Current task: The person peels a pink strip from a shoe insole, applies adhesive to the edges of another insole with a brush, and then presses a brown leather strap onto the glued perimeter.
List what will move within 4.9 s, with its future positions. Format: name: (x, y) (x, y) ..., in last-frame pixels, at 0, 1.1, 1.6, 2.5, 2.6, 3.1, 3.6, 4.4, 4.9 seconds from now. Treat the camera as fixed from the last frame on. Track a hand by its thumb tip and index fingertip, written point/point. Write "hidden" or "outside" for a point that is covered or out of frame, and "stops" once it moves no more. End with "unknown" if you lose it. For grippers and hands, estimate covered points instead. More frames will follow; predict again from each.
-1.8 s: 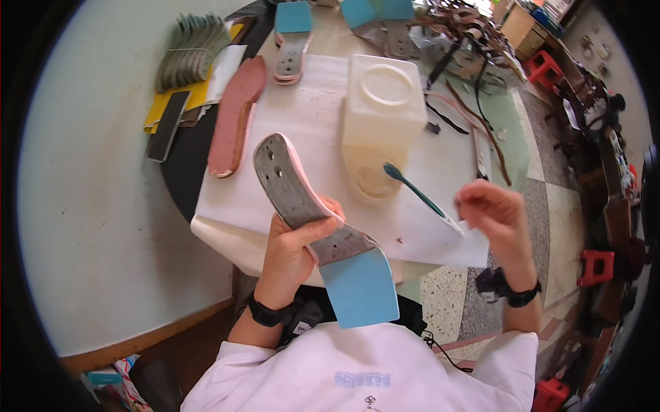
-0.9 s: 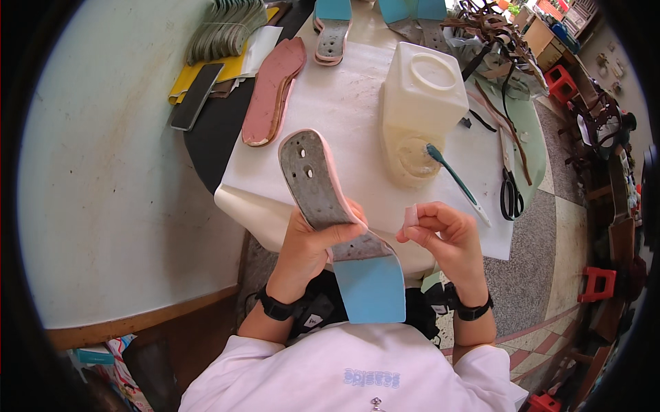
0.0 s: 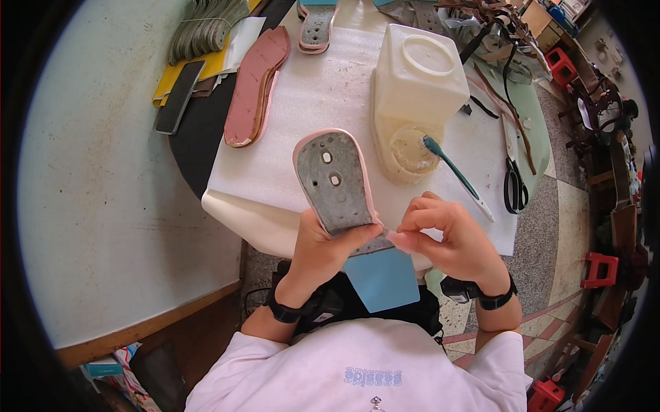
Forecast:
pink-edged grey insole with blue toe: (356, 235) (352, 228) (350, 229) (353, 232) (354, 233) (352, 234) (351, 233) (341, 232) (316, 235)
small pink strip: (399, 239) (389, 231) (395, 231) (394, 237) (394, 239) (390, 242) (384, 239) (376, 238) (356, 236)
left hand: (377, 227)/(376, 216) (374, 226)/(373, 212) (375, 229)/(373, 218) (376, 234)/(373, 219) (376, 236)/(372, 221) (376, 239)/(372, 224) (374, 237)/(372, 223) (362, 235)/(356, 222) (336, 231)/(336, 222)
right hand: (396, 244)/(398, 242) (400, 239)/(399, 234) (413, 231)/(409, 226) (410, 231)/(409, 225) (408, 233)/(407, 225) (403, 239)/(401, 234) (392, 245)/(391, 241) (386, 248)/(380, 243) (366, 245)/(360, 237)

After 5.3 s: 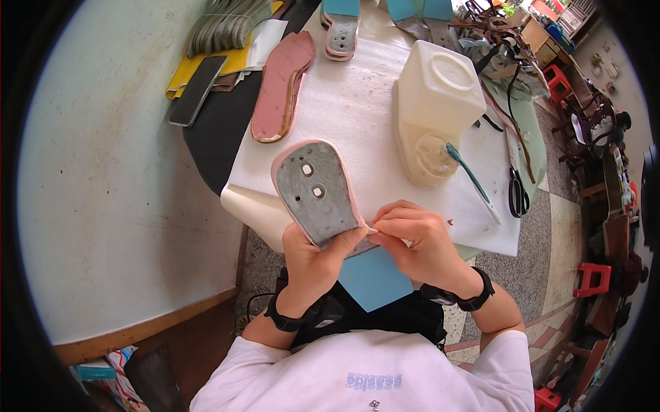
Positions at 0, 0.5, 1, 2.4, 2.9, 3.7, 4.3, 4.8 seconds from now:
pink-edged grey insole with blue toe: (326, 222) (296, 210) (332, 234) (321, 261) (316, 260) (325, 260) (309, 205) (272, 79)
right hand: (377, 238)/(377, 234) (394, 236)/(387, 215) (412, 218)/(405, 207) (374, 245)/(375, 231) (370, 250)/(374, 233) (378, 274)/(380, 260) (388, 239)/(396, 200) (369, 227)/(372, 205)

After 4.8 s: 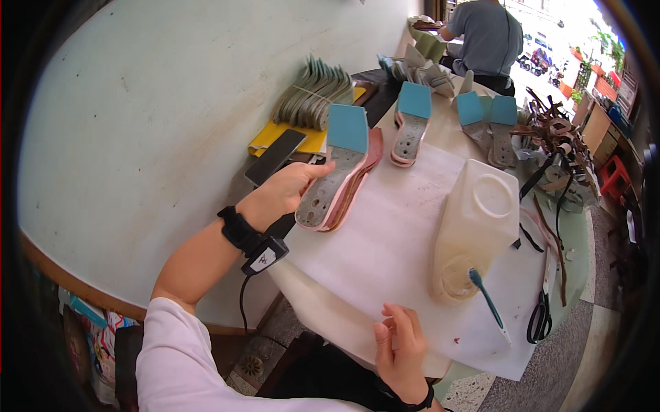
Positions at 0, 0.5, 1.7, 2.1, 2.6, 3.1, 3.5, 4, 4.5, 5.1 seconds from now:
pink-edged grey insole with blue toe: (338, 170) (390, 119) hidden hidden (452, 24) (416, 119) (413, 123) (412, 123) (408, 113) (406, 98)
left hand: (331, 166)/(340, 172) (384, 138)/(395, 129) (191, 137)/(206, 116) unknown
right hand: (379, 324)/(388, 306) (373, 332)/(379, 317) (489, 394)/(481, 383) (521, 401)/(513, 392) (543, 370)/(543, 357) (539, 320)/(535, 304) (542, 321)/(539, 305) (550, 348)/(550, 332) (557, 358)/(558, 344) (527, 351)/(525, 328)

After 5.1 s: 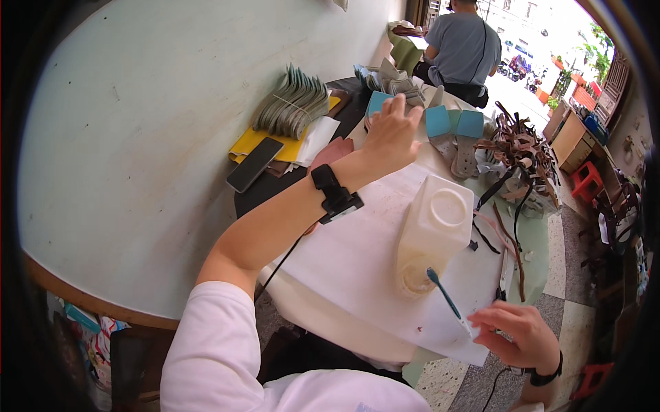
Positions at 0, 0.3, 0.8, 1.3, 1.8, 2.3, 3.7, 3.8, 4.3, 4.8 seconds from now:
left hand: (417, 146)/(416, 110) (470, 123)/(455, 80) (507, 99)/(503, 61) (492, 155)/(506, 124) (127, 388)/(140, 387) unknown
right hand: (479, 338)/(475, 319) (423, 319)/(429, 260) (386, 329)/(455, 251) (381, 303)/(412, 238) (485, 241)/(480, 208) (479, 195)/(476, 183) (456, 172)/(476, 154) (456, 172)/(476, 154) (461, 166)/(475, 149) (459, 171)/(472, 143)

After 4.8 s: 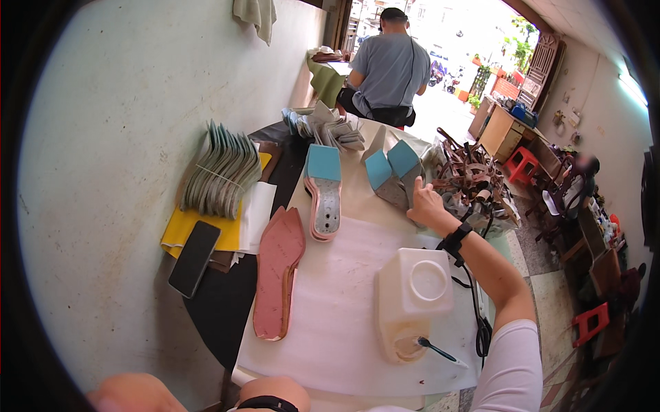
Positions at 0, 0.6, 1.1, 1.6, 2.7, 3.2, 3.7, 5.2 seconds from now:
plain grey insole with blue toe: (410, 178) (414, 180) (414, 176) (413, 174) (411, 177) (416, 158) (472, 249) outside
right hand: (411, 213)/(421, 181) (416, 213)/(431, 192) (416, 210)/(430, 192) (420, 212)/(428, 190) (419, 204)/(423, 192) (441, 187)/(432, 174) (534, 292)/(524, 264) outside/(491, 409)

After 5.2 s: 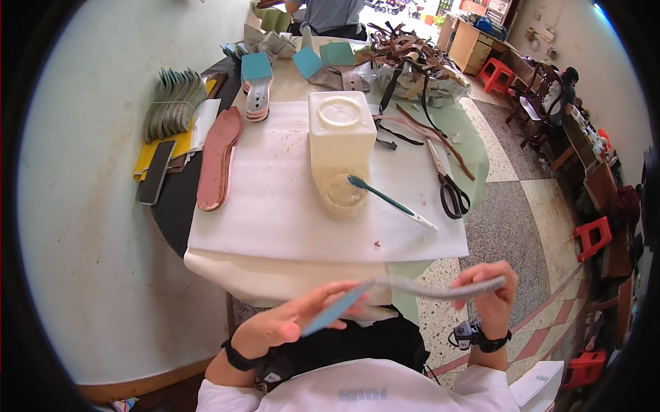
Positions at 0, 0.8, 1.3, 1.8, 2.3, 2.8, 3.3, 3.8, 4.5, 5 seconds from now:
plain grey insole with blue toe: (387, 283) (259, 197) (253, 190) (244, 194) (244, 195) (250, 197) (271, 199) (298, 193) (310, 193) (329, 194)
teal and white toothbrush: (392, 202) (387, 196) (379, 200) (360, 190) (362, 191) (379, 199) (390, 206) (397, 206) (397, 209) (396, 220)
left hand: (307, 337)/(352, 274) (249, 266)/(258, 222) (257, 254)/(258, 213) (254, 259)/(260, 222) (253, 260)/(259, 224) (257, 260)/(263, 225) (280, 271)/(275, 225) (308, 264)/(290, 213) (318, 258)/(305, 211) (342, 263)/(312, 209)
right hand: (483, 291)/(475, 277) (423, 233)/(413, 207) (432, 243)/(424, 218) (407, 228)/(397, 204) (409, 229)/(402, 208) (425, 237)/(416, 216) (433, 242)/(427, 221) (433, 242)/(428, 222) (427, 239)/(422, 227) (430, 250)/(423, 237)

